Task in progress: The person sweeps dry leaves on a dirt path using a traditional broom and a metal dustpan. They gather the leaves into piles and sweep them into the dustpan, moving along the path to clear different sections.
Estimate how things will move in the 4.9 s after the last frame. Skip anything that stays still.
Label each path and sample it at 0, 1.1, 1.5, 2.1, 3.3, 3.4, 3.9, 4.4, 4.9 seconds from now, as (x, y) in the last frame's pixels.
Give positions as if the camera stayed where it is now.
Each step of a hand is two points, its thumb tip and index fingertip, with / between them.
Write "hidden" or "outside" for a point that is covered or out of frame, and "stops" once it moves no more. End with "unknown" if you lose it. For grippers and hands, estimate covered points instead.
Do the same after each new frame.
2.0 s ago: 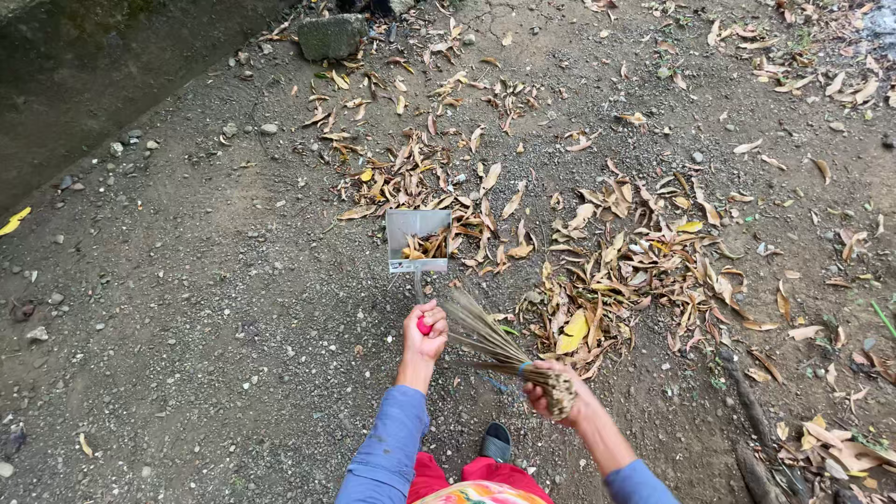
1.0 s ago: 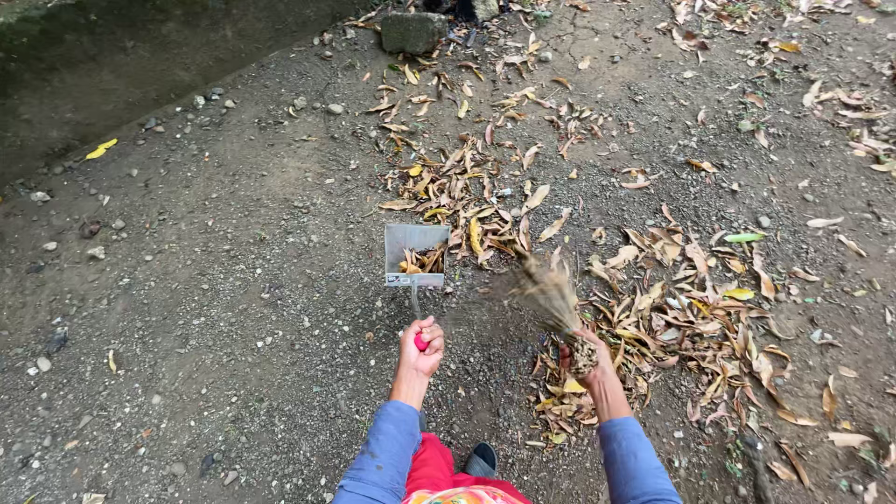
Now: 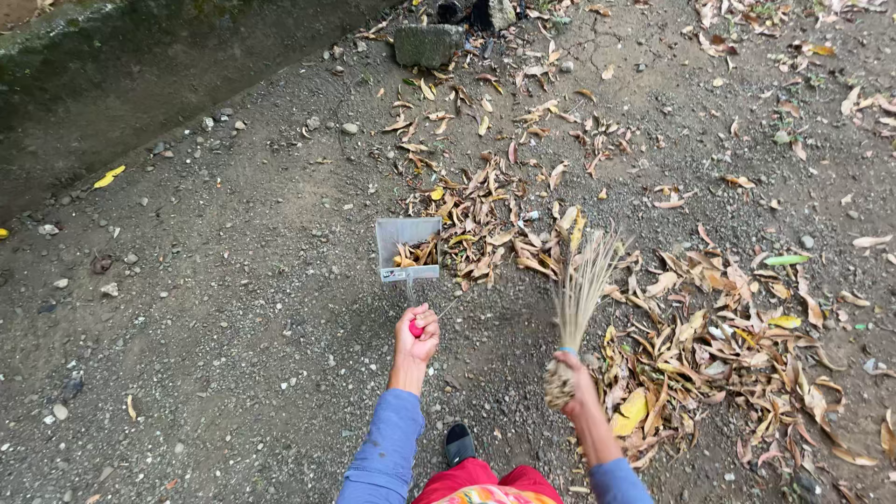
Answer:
metal dustpan with red-tipped handle: (409, 253) (437, 210) (437, 198) (442, 201) (429, 179) (416, 175) (353, 166) (364, 151) (366, 134)
traditional stick broom: (575, 315) (511, 290) (539, 261) (515, 253) (555, 222) (512, 228) (478, 222) (441, 224) (456, 204)
left hand: (421, 306)/(416, 314) (449, 266)/(446, 273) (448, 267)/(449, 268) (457, 261)/(456, 267) (429, 223)/(430, 225) (416, 220)/(417, 223) (373, 211)/(370, 220) (378, 201)/(375, 208) (382, 194)/(383, 195)
right hand: (558, 352)/(556, 355) (523, 303)/(518, 311) (559, 280)/(553, 284) (530, 266)/(527, 271) (532, 240)/(531, 244) (495, 240)/(494, 246) (497, 228)/(493, 234) (448, 236)/(444, 246) (476, 207)/(470, 211)

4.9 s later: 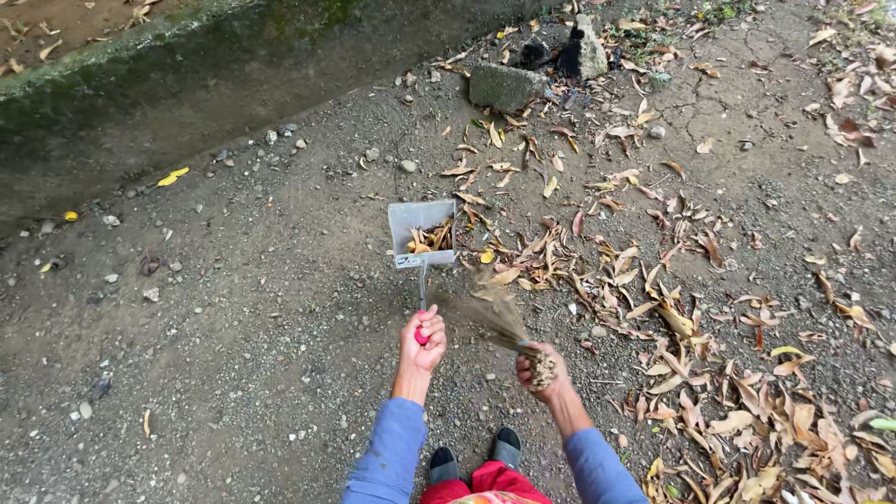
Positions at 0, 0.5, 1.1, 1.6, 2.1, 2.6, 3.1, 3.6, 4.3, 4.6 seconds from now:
metal dustpan with red-tipped handle: (423, 239) (441, 251) (460, 234) (417, 197) (389, 192) (395, 166) (403, 169) (388, 149) (453, 171) (461, 173)
traditional stick broom: (510, 332) (526, 307) (619, 305) (448, 303) (532, 269) (423, 285) (480, 243) (502, 223) (575, 243) (616, 236)
left hand: (428, 311)/(428, 312) (451, 304)/(445, 313) (465, 288)/(460, 295) (421, 258)/(414, 267) (395, 240)/(389, 247) (395, 226)/(391, 233) (401, 221)/(397, 227) (401, 208)/(397, 215) (453, 209)/(451, 213) (461, 211)/(463, 214)
right hand: (532, 340)/(524, 345) (525, 335)/(518, 337) (573, 321)/(569, 324) (468, 304)/(462, 311) (493, 287)/(490, 291) (443, 284)/(439, 291) (459, 266)/(457, 270) (506, 230)/(501, 238) (595, 250)/(588, 253) (575, 254)/(576, 257)

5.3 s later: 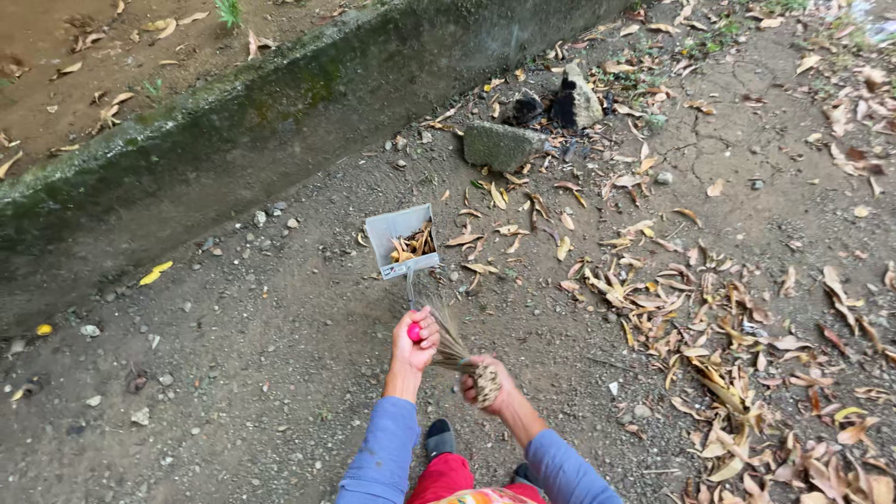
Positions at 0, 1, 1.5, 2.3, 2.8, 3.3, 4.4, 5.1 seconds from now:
metal dustpan with red-tipped handle: (403, 245) (374, 208) (387, 218) (396, 191) (405, 189) (421, 170) (372, 117) (377, 106)
traditional stick broom: (454, 353) (435, 317) (477, 286) (480, 247) (543, 237) (482, 216) (465, 192) (439, 153)
left hand: (421, 309)/(419, 319) (382, 270)/(382, 274) (392, 269)/(390, 274) (407, 240)/(404, 248) (412, 236)/(415, 237) (428, 203)/(426, 208) (374, 151)/(374, 155) (382, 150)/(377, 158)
right hand: (470, 354)/(466, 363) (454, 321)/(449, 329) (459, 316)/(459, 319) (472, 274)/(470, 278) (533, 248)/(533, 250) (502, 231)/(497, 239) (479, 206)/(472, 210) (448, 165)/(443, 168)

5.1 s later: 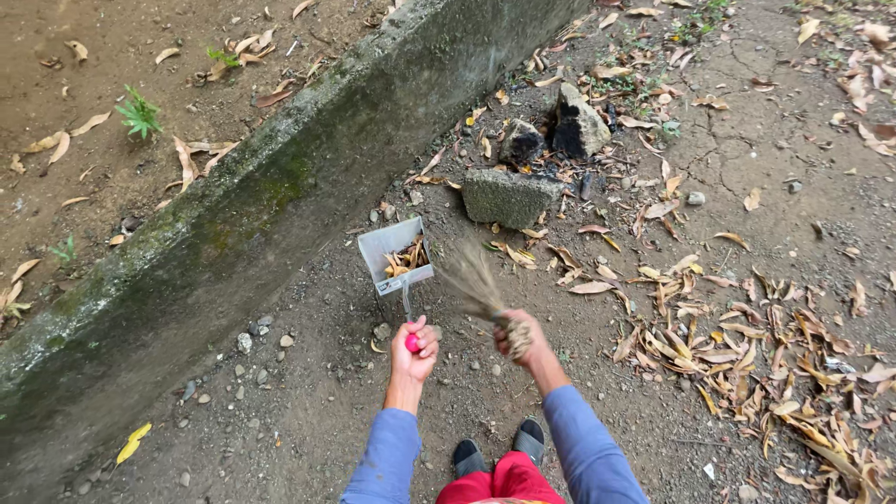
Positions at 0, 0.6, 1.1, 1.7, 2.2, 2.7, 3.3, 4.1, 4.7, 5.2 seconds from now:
metal dustpan with red-tipped handle: (396, 260) (463, 256) (518, 240) (513, 202) (512, 163) (550, 146) (620, 165) (783, 210) (818, 217) (788, 207)
traditional stick broom: (487, 297) (560, 292) (678, 304) (597, 266) (574, 236) (583, 237) (676, 282) (810, 334) (809, 356) (726, 331)
left hand: (418, 320)/(414, 332) (470, 307)/(467, 313) (518, 295)/(514, 301) (510, 262)/(509, 265) (504, 218)/(498, 224) (528, 209)/(532, 208) (603, 219)/(596, 223) (736, 253)/(723, 253) (773, 222)/(763, 219) (755, 220)/(749, 219)
right hand: (504, 312)/(498, 316) (568, 315)/(562, 324) (638, 321)/(638, 324) (613, 277)/(605, 283) (590, 259)/(580, 264) (576, 268)/(568, 271) (670, 309)/(659, 313) (793, 385)/(768, 383) (748, 342)/(742, 349) (738, 307)/(726, 306)

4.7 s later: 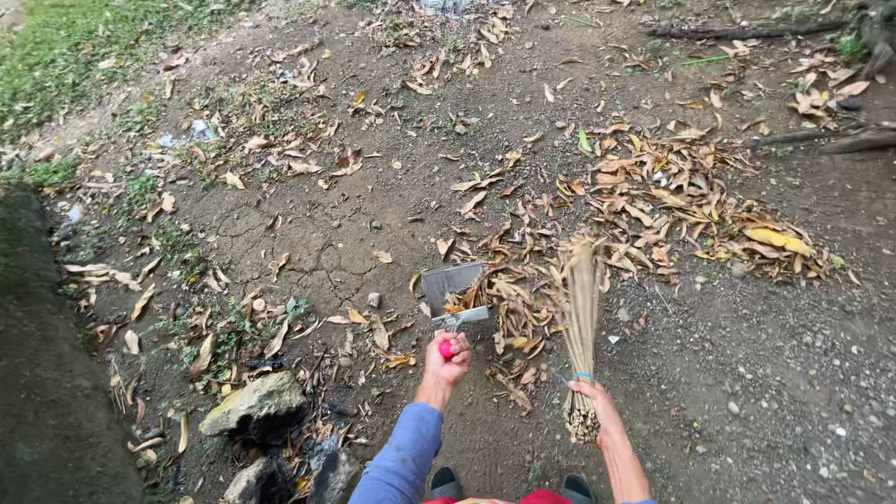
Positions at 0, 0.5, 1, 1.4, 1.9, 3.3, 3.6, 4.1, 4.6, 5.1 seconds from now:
metal dustpan with red-tipped handle: (455, 298) (440, 313) (455, 312) (471, 312) (436, 293) (415, 261) (438, 258) (461, 253) (499, 250) (512, 233)
traditional stick broom: (581, 336) (559, 391) (597, 379) (551, 387) (562, 396) (536, 340) (558, 332) (578, 303) (609, 309) (644, 288)
left hand: (454, 330)/(450, 337) (448, 340)/(447, 345) (467, 341)/(465, 345) (476, 343)/(477, 347) (440, 319)/(441, 321) (427, 300)/(421, 306) (442, 302)/(435, 309) (467, 300)/(461, 306) (495, 297)/(489, 303) (504, 272)/(499, 276)
right hand: (573, 380)/(575, 382) (533, 373)/(531, 381) (584, 408)/(584, 415) (542, 394)/(540, 404) (528, 403)/(524, 408) (526, 379)/(526, 384) (536, 334)/(530, 343) (596, 339)/(586, 344) (595, 319)/(594, 327) (619, 312)/(620, 317)

